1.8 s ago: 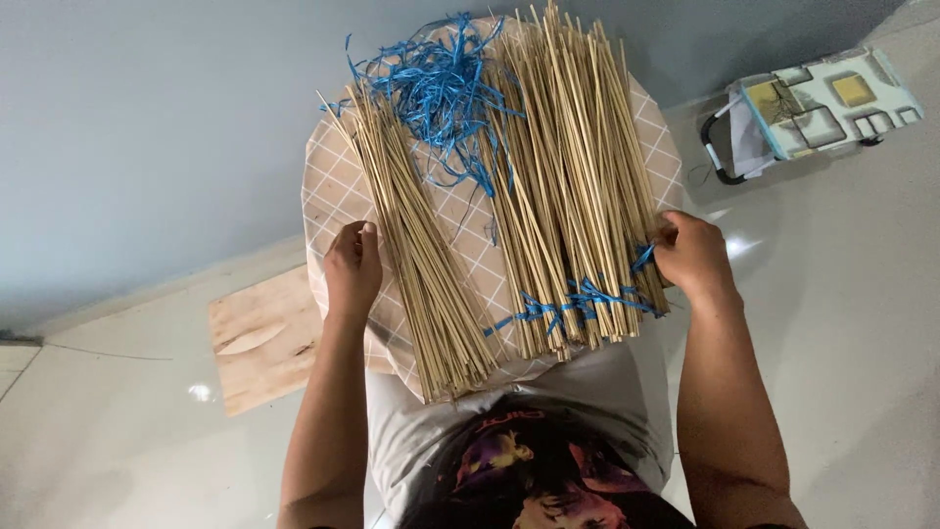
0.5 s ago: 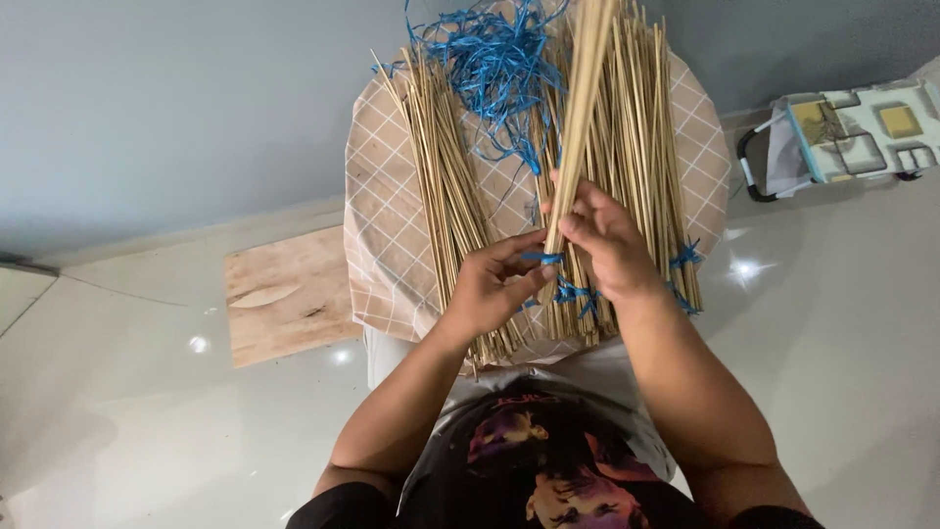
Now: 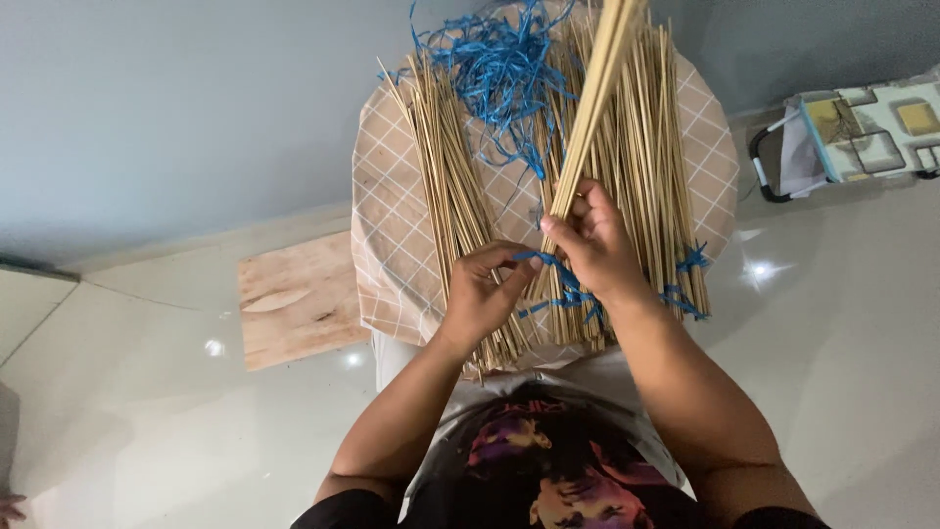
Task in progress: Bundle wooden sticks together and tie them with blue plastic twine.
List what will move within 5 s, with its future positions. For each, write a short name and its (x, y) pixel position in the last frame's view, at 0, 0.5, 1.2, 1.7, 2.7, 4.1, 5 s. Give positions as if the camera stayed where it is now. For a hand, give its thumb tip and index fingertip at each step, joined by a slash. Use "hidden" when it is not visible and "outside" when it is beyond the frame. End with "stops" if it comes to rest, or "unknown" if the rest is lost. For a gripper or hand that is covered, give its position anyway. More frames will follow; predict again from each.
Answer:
bundle of wooden sticks: (582, 140) (722, 106) (557, 143) (469, 195) (468, 211) hidden hidden
piece of blue twine: (540, 259) (520, 249) (349, 291) (410, 245) hidden (463, 174) hidden
left hand: (540, 261)/(537, 260) (495, 243)/(503, 241) (337, 272)/(337, 270) (434, 231)/(420, 227) (455, 231)/(427, 216) (433, 164)/(451, 136) (469, 166)/(470, 159)
right hand: (542, 219)/(556, 187) (567, 226)/(570, 204) (533, 196)/(536, 242) (454, 227)/(466, 251) (486, 249)/(487, 213) (526, 259)/(527, 225) (677, 244)/(684, 238)

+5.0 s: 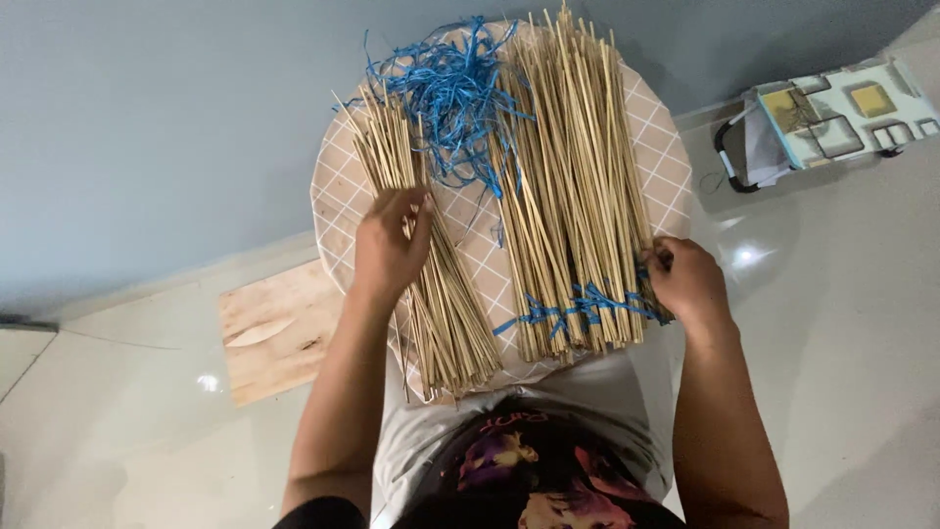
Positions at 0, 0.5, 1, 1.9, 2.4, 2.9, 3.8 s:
bundle of wooden sticks: (637, 188) (669, 182) (614, 142) (540, 174) (638, 203) (542, 160) (415, 237)
piece of blue twine: hidden (669, 276) (596, 247) (504, 297) (481, 290) (330, 311) (415, 259)
left hand: (427, 207)/(428, 199) (420, 292)/(421, 282) (505, 304)/(502, 285) (491, 303)/(491, 301) (449, 291)/(459, 292) (312, 323)/(318, 320) (408, 227)/(387, 226)
right hand: (648, 259)/(655, 251) (684, 256)/(692, 234) (600, 232)/(595, 194) (501, 263)/(510, 242) (560, 272)/(561, 257) (520, 230)/(522, 222) (409, 272)/(415, 258)

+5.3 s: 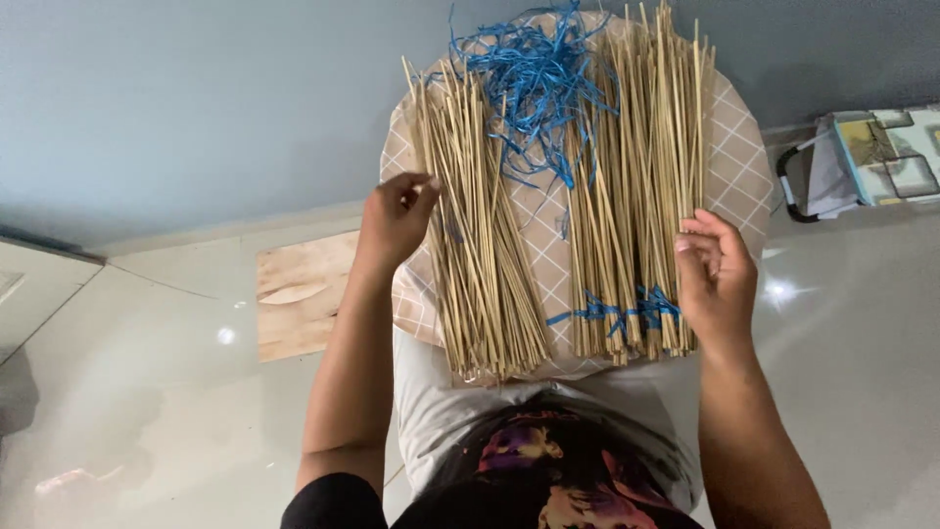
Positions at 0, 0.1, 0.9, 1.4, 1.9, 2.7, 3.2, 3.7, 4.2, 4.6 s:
bundle of wooden sticks: hidden hidden hidden hidden (697, 197) (734, 206) (655, 160) (600, 182) (583, 178) (588, 178)
piece of blue twine: hidden hidden hidden hidden hidden (724, 310) (617, 282) (552, 282) (568, 304) (567, 314)
left hand: (437, 185)/(432, 184) (448, 156)/(450, 157) (430, 71)/(435, 57) (440, 137)/(421, 137) (429, 167)/(415, 160) (445, 240)/(444, 225) (573, 279)/(573, 249) (545, 291)/(547, 269) (548, 300)/(554, 295) (548, 310)/(549, 307)
right hand: (677, 246)/(695, 213) (678, 250)/(696, 220) (696, 275)/(705, 251) (680, 270)/(690, 243) (687, 261)/(705, 253) (741, 264)/(735, 249) (641, 219)/(643, 188) (567, 235)/(575, 198) (558, 250)/(571, 214) (567, 267)/(565, 230)

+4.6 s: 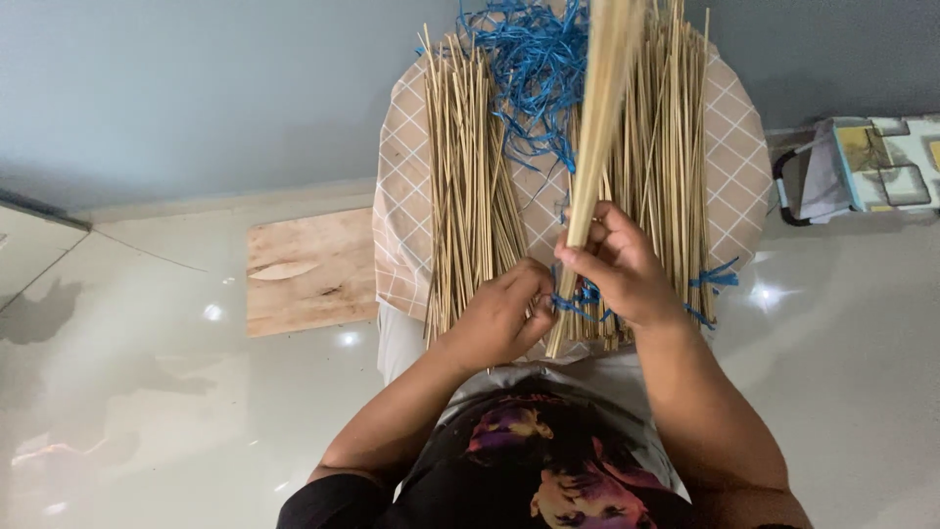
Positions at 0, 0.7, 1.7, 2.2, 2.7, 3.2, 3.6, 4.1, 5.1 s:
bundle of wooden sticks: (590, 169) (730, 224) (508, 203) (504, 208) hidden hidden hidden hidden hidden
piece of blue twine: (564, 303) (442, 254) (410, 249) (415, 220) (435, 212) (433, 212) (432, 209) (418, 207) hidden
single wooden stick: hidden hidden hidden hidden (479, 191) (527, 204) hidden hidden hidden
left hand: (546, 298)/(546, 295) (452, 264)/(457, 264) (401, 254)/(409, 259) (434, 239)/(425, 239) (447, 231)/(442, 240) (441, 228)/(439, 238) (443, 229)/(436, 235) (425, 223)/(420, 229) (524, 240)/(517, 225)
right hand: (566, 255)/(565, 219) (700, 218)/(682, 275) (500, 216)/(522, 240) (510, 236)/(525, 222) (521, 253)/(525, 223) (530, 230)/(530, 210) (517, 254)/(516, 229) (547, 271)/(541, 251) (681, 270)/(684, 271)

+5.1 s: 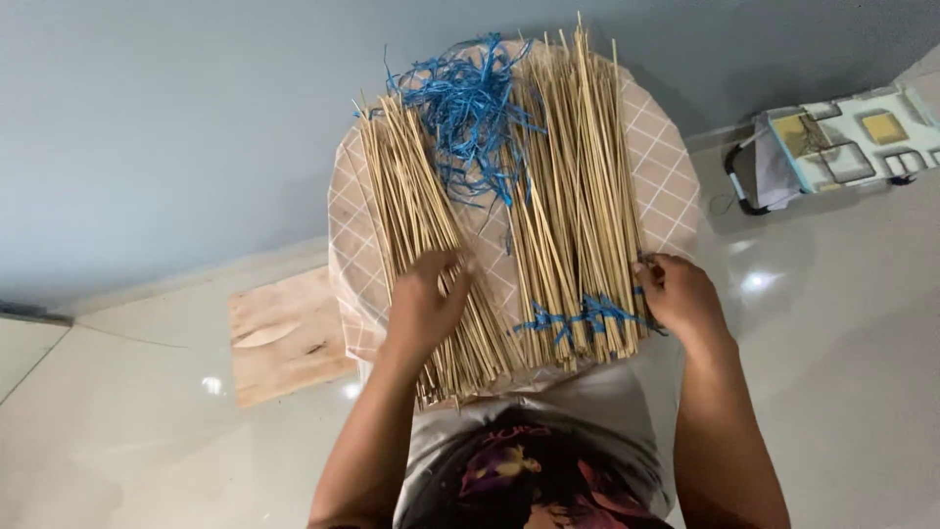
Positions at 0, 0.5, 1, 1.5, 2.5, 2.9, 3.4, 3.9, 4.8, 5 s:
bundle of wooden sticks: (629, 198) (656, 186) (682, 167) (597, 201) (547, 183) (635, 158) (672, 196) (469, 224) hidden hidden
piece of blue twine: hidden (674, 283) (687, 275) (578, 290) (503, 316) (503, 304) (417, 290) (372, 317) (366, 306) (379, 299)
left hand: (468, 268)/(460, 253) (448, 331)/(447, 320) (461, 333)/(462, 320) (528, 334)/(524, 308) (492, 323)/(487, 319) (480, 304)/(490, 314) (413, 309)/(409, 309) (345, 328)/(344, 320) (346, 320)/(345, 313) (368, 305)/(367, 294)
right hand: (638, 266)/(644, 265) (661, 263)/(670, 264) (689, 261)/(692, 251) (583, 271)/(588, 245) (513, 286)/(511, 275) (530, 279)/(529, 292) (598, 257)/(601, 278) (481, 265)/(504, 292) (471, 297)/(472, 271) (469, 296)/(469, 268)

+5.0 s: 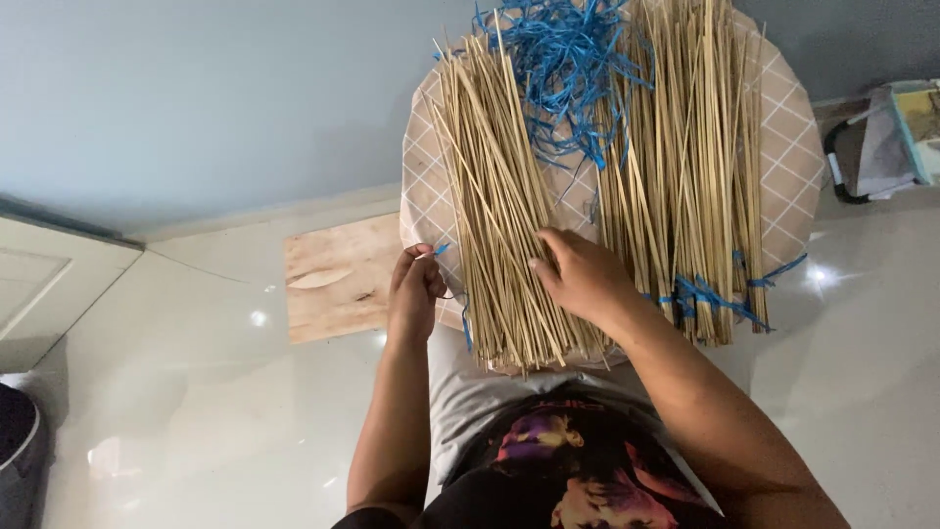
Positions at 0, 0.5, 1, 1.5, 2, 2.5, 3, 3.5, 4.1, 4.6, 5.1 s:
bundle of wooden sticks: hidden hidden hidden (736, 180) (781, 163) (792, 137) (646, 158) (616, 189) (724, 180) (532, 183) (515, 195)
piece of blue twine: (439, 254) (458, 288) (552, 56) hidden hidden hidden hidden hidden hidden hidden hidden
piece of blue twine: hidden (773, 278) (773, 278) (792, 258) (808, 241) (765, 260) (601, 271) (592, 280) (530, 282) (442, 269) hidden
left hand: (428, 259)/(428, 248) (442, 248)/(449, 232) (541, 53)/(553, 34) (480, 143)/(492, 118) (440, 243)/(433, 223) (547, 266)/(548, 251) (599, 282)/(608, 260) (589, 289)/(592, 287) (493, 260)/(501, 269) (424, 251)/(417, 248) (484, 200)/(468, 196)
right hand: (540, 262)/(541, 233) (531, 264)/(553, 220) (634, 260)/(658, 209) (743, 248)/(752, 235) (777, 244)/(793, 218) (762, 215)/(782, 184) (654, 214)/(607, 178) (594, 235)/(596, 217) (689, 199)/(664, 231) (518, 208)/(524, 234) (505, 228)/(518, 247)

